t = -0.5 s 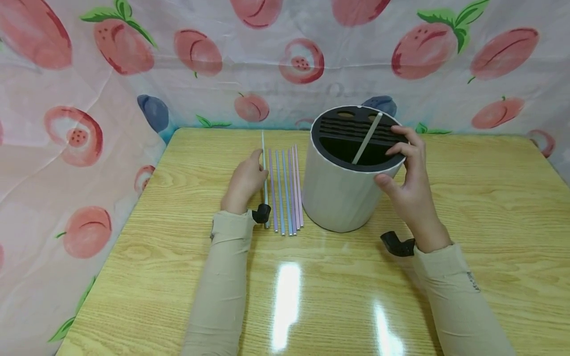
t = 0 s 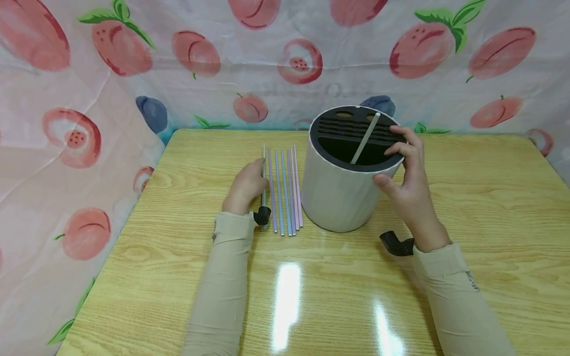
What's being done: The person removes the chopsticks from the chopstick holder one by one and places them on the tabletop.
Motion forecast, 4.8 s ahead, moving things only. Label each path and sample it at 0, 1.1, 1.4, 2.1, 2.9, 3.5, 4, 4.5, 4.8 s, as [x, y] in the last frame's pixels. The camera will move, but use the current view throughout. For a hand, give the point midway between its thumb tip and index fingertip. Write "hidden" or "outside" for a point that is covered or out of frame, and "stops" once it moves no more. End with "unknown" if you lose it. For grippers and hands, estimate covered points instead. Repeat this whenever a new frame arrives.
pale green chopstick: [358, 152] [358, 152] [358, 152] [358, 152] [358, 152] [356, 145] [350, 145] [329, 134] [304, 118]
left hand: [266, 168] [290, 161] [306, 148] [331, 148] [357, 164] [354, 163] [352, 157] [336, 142] [312, 127]

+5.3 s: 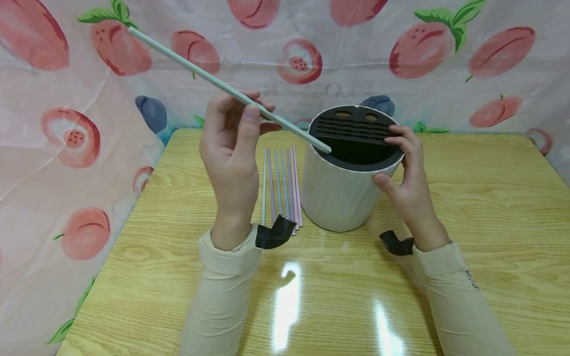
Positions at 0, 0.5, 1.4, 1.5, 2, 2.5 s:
pale green chopstick: [233, 92] [248, 95] [245, 153] [249, 161] [252, 183] [258, 191]
left hand: [261, 103] [261, 102] [249, 140] [252, 147] [254, 163] [262, 175]

